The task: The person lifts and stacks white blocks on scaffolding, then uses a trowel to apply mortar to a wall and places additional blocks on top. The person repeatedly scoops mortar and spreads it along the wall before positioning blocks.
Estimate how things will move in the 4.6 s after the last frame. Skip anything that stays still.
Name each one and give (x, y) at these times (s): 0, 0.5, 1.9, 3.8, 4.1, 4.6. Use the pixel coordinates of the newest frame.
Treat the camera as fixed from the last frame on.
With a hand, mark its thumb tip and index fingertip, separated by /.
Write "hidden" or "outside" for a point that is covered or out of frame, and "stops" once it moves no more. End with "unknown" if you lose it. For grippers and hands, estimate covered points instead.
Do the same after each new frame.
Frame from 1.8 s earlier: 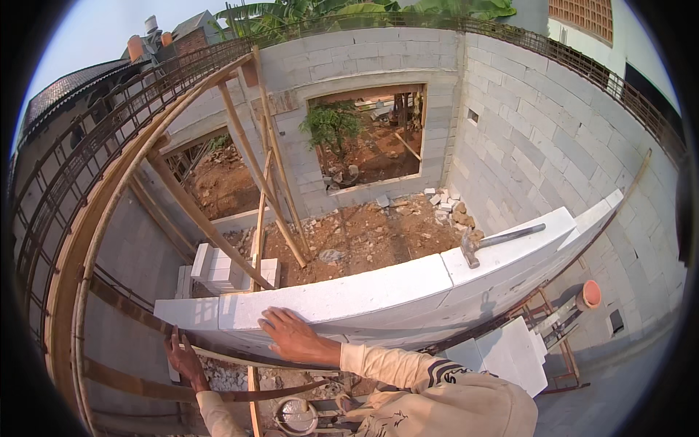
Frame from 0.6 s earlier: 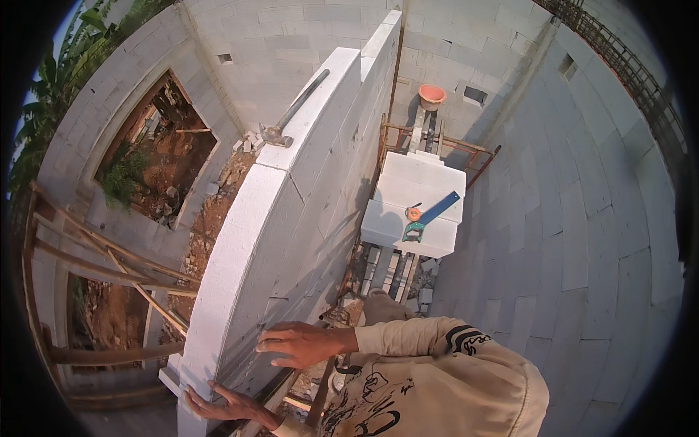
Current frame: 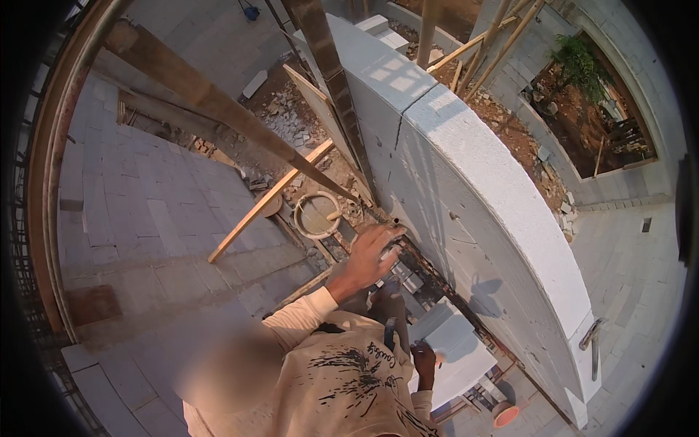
left hand: (395, 249)/(399, 231) (315, 259)/(318, 258) (349, 231)/(342, 237) (497, 386)/(496, 380) (569, 419)/(575, 416) (579, 397)/(593, 384)
right hand: (413, 347)/(416, 342) (418, 328)/(416, 327) (375, 357)/(375, 358) (362, 385)/(359, 379) (374, 385)/(371, 380) (377, 393)/(374, 388)

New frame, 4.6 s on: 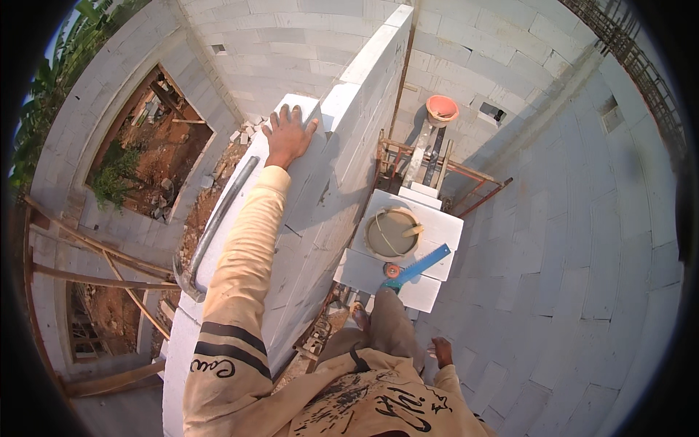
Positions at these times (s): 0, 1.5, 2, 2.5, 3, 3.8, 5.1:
left hand: (315, 122)/(295, 107) (240, 146)/(225, 147) (245, 168)/(226, 171) (261, 168)/(242, 170) (251, 173)/(236, 179) (287, 149)/(267, 148) (472, 154)/(470, 154)
right hand: (434, 338)/(432, 339) (483, 157)/(485, 155) (503, 177)/(503, 181) (532, 194)/(529, 200) (506, 184)/(504, 188) (434, 76)/(432, 76) (408, 117)/(408, 119)

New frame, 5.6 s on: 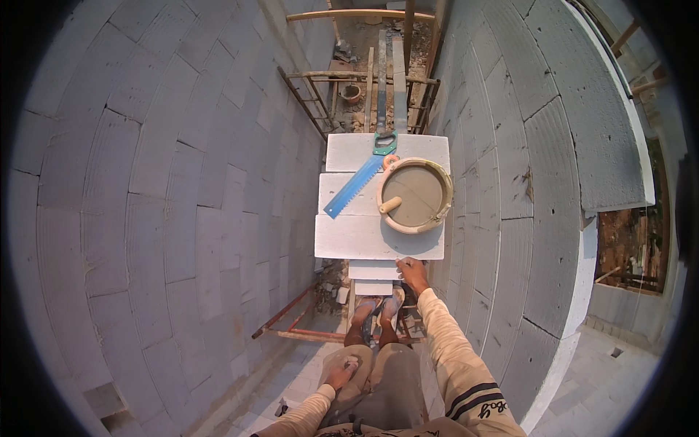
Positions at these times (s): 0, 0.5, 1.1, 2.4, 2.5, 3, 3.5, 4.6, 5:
pointed trowel with wooden handle: (392, 204) (391, 204) (409, 207) (412, 224) (414, 222) (415, 223) (422, 214) (559, 285) (602, 291)
left hand: (354, 365)/(353, 361) (383, 374)/(381, 371) (382, 378)/(380, 376) (374, 379)/(374, 377) (374, 378)/(373, 377) (374, 378)/(374, 376) (373, 376)/(371, 374) (355, 351)/(357, 348) (332, 324)/(336, 323)
right hand: (397, 261)/(399, 267) (395, 200)/(403, 210) (421, 213)/(419, 221) (413, 241)/(416, 241) (416, 236)/(422, 239) (416, 231)/(426, 238) (425, 238)/(425, 248) (566, 327)/(552, 340) (574, 330)/(581, 333)

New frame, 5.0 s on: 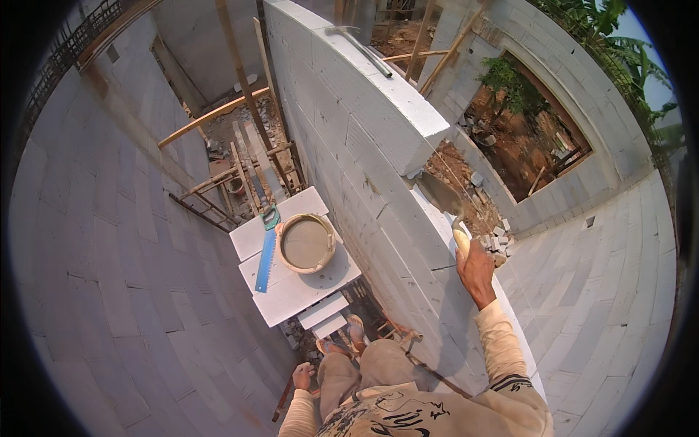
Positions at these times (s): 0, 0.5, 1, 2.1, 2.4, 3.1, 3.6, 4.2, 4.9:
pointed trowel with wooden handle: (451, 213) (480, 267) (495, 301) (512, 317) (505, 324) (510, 344) (498, 337) (504, 340) (521, 332)
left hand: (306, 364)/(310, 362) (306, 353)/(309, 352) (299, 333)/(302, 332) (300, 344)/(301, 343) (303, 338)/(303, 337) (309, 343)/(310, 343) (308, 338)/(307, 337) (314, 339)/(316, 340) (306, 348)/(309, 349)
right hand: (459, 251)/(471, 248) (480, 305)/(491, 299) (490, 339)/(501, 335) (488, 341)/(486, 349) (478, 344)/(472, 350) (490, 368)/(477, 358) (476, 364)/(466, 366) (489, 378)/(493, 380) (513, 347)/(512, 348)

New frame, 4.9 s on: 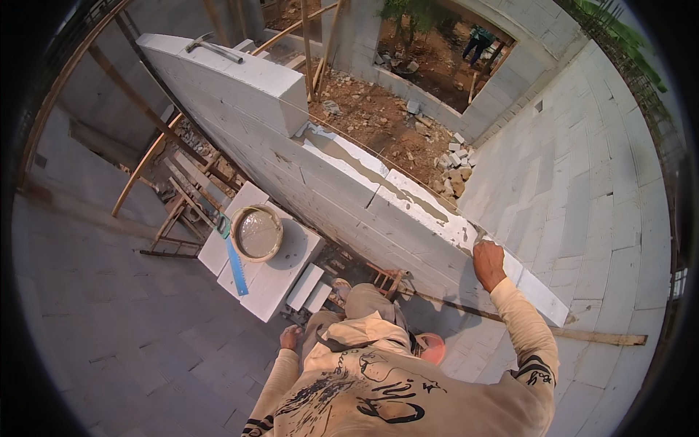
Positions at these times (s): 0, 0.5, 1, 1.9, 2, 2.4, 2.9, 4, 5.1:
pointed trowel with wooden handle: (482, 235) (497, 283) (411, 232) (269, 233) (270, 236) (274, 246) (269, 244) (473, 242) (389, 180)
left hand: (295, 326)/(298, 326) (298, 308)/(301, 307) (286, 295)/(290, 295) (323, 374)/(326, 371) (332, 380)/(335, 377) (335, 374)/(338, 371) (319, 364)/(321, 361) (290, 314)/(293, 312) (292, 324)/(297, 323)
right hand: (480, 252)/(480, 254) (487, 321)/(498, 313) (407, 273)/(398, 279) (281, 240)/(289, 232) (277, 244)/(285, 238) (285, 254)/(295, 259) (288, 253)/(296, 257) (480, 273)/(490, 265) (405, 209)/(418, 204)

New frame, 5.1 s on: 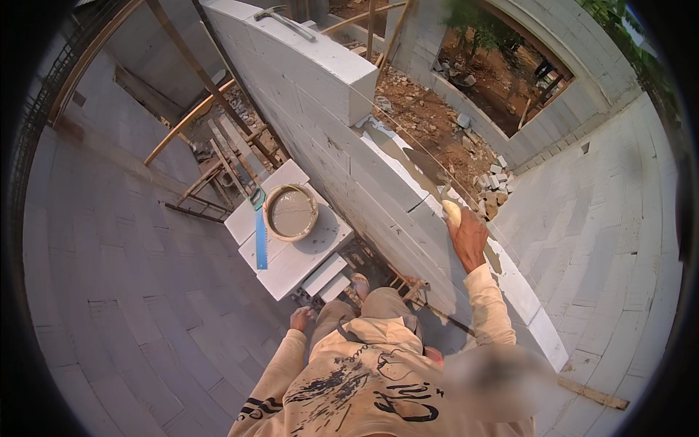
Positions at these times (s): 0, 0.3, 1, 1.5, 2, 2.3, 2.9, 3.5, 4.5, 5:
pointed trowel with wooden handle: (439, 188) (430, 165) (437, 165) (413, 147) (416, 136) (413, 145) (356, 219) (304, 227) (298, 216) (358, 126)
left hand: (306, 306)/(310, 306) (302, 318)/(306, 316) (306, 308)/(310, 307) (307, 314)/(310, 312) (312, 317)/(316, 315) (309, 314)/(312, 312) (319, 331)/(322, 328) (334, 379)/(338, 377) (306, 365)/(309, 364) (292, 357)/(296, 357)
right hand: (449, 220)/(462, 217) (440, 196)/(452, 195) (448, 203)/(459, 198) (426, 174)/(439, 173) (424, 174)/(439, 173) (426, 175)/(439, 172) (373, 248)/(382, 250) (302, 236)/(311, 235) (307, 249)/(295, 252) (315, 126)/(326, 129)

